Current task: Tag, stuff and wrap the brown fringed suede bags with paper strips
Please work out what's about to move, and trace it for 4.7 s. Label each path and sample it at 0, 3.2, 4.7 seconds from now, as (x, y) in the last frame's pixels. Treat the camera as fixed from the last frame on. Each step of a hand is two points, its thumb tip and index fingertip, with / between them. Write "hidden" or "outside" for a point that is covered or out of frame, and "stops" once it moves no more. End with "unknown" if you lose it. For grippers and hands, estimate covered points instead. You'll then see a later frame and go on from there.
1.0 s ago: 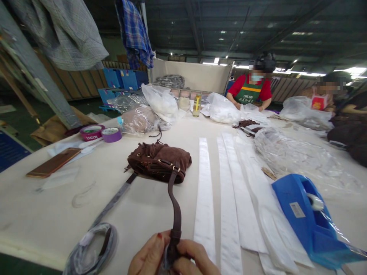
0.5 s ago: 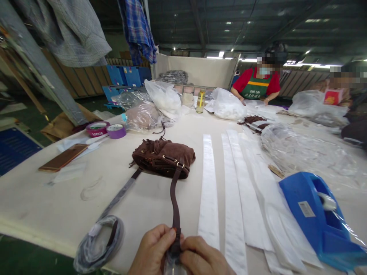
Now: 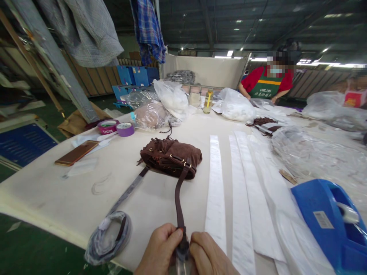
clear plastic strap sleeve: (182, 260) (261, 211) (236, 193)
left hand: (187, 229)/(180, 243) (209, 175)/(206, 178) (187, 168)/(190, 172)

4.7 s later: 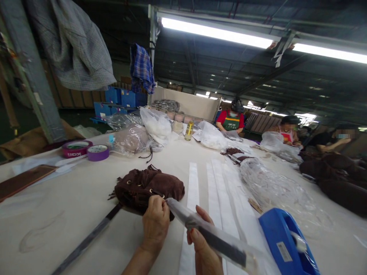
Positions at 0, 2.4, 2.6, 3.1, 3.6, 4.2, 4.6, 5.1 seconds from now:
brown fringed suede bag: (149, 191) (153, 192) (154, 192) (154, 192) (156, 193) stops
clear plastic strap sleeve: (209, 231) (177, 239) (179, 240) (179, 238) (183, 235) (187, 228) (187, 225) (186, 230)
left hand: (163, 202)/(165, 208) (170, 251)/(175, 255) (170, 247)/(179, 252) (172, 234)/(182, 219) (178, 234)/(185, 228) (178, 223)/(181, 226) (177, 218)/(185, 212) (177, 228)/(186, 223)
right hand: (195, 227)/(198, 210) (182, 245)/(180, 234) (185, 240)/(179, 233) (189, 250)/(180, 243) (192, 240)/(184, 239) (199, 232)/(192, 230) (193, 230)/(192, 227) (193, 228)/(193, 224)

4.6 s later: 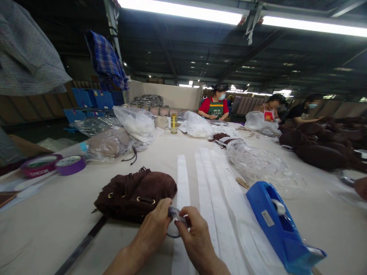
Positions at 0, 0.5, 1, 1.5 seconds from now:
clear plastic strap sleeve: (175, 219) (172, 225) (168, 227) (174, 237)
left hand: (164, 215)/(172, 207) (163, 225)/(172, 217) (149, 237)/(169, 226) (171, 228)/(178, 230)
right hand: (181, 222)/(179, 220) (178, 222)/(179, 217) (176, 219)/(173, 214) (178, 223)/(171, 223)

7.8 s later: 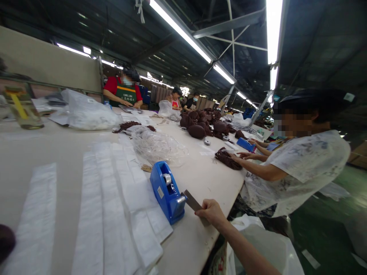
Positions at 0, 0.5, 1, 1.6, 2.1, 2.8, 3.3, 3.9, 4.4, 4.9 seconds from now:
short paper strip: (197, 208) (195, 207) (137, 255) outside outside outside outside outside outside outside
right hand: (197, 213)/(203, 214) (179, 222)/(180, 224) unknown

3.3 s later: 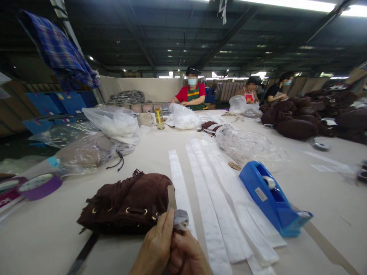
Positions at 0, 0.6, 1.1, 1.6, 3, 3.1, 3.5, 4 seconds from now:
clear plastic strap sleeve: (181, 219) (179, 212) (178, 210) (181, 212) (184, 209) (184, 209) (184, 209) (183, 211)
short paper strip: (172, 202) (169, 199) (165, 202) (175, 225) (177, 213) (177, 212) (178, 213) (177, 217)
left hand: (169, 231)/(173, 210) (170, 226)/(174, 211) (171, 210)/(172, 204) (167, 223)/(175, 211) (175, 215)/(180, 207) (176, 215)/(181, 207) (175, 217)/(180, 207) (173, 221)/(179, 210)
right hand: (180, 229)/(173, 239) (178, 216)/(175, 231) (178, 215)/(171, 229) (181, 216)/(173, 228) (180, 217)/(174, 223) (180, 216)/(174, 223) (180, 221)/(178, 228) (184, 239)/(176, 232)

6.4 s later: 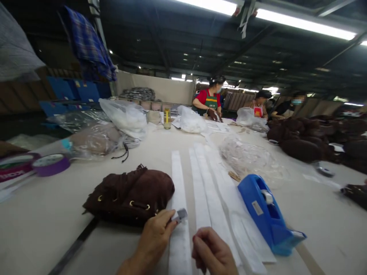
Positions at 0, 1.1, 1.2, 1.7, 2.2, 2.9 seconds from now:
brown fringed suede bag: (130, 196) (129, 195) (130, 197) (133, 194) (136, 192) (138, 201)
clear plastic strap sleeve: (182, 215) (181, 217) (180, 218) (178, 218) (173, 220) (167, 221)
short paper strip: (175, 218) (177, 219) (177, 220) (174, 221) (174, 219) (167, 223)
left hand: (176, 220)/(180, 213) (172, 224)/(175, 220) (172, 224)/(174, 219) (168, 227)/(175, 217) (165, 231)/(175, 219) (96, 215)/(96, 207)
right hand: (190, 232)/(189, 242) (175, 219)/(180, 232) (175, 219)/(180, 231) (174, 216)/(180, 229) (182, 224)/(177, 218) (172, 227)/(165, 211)

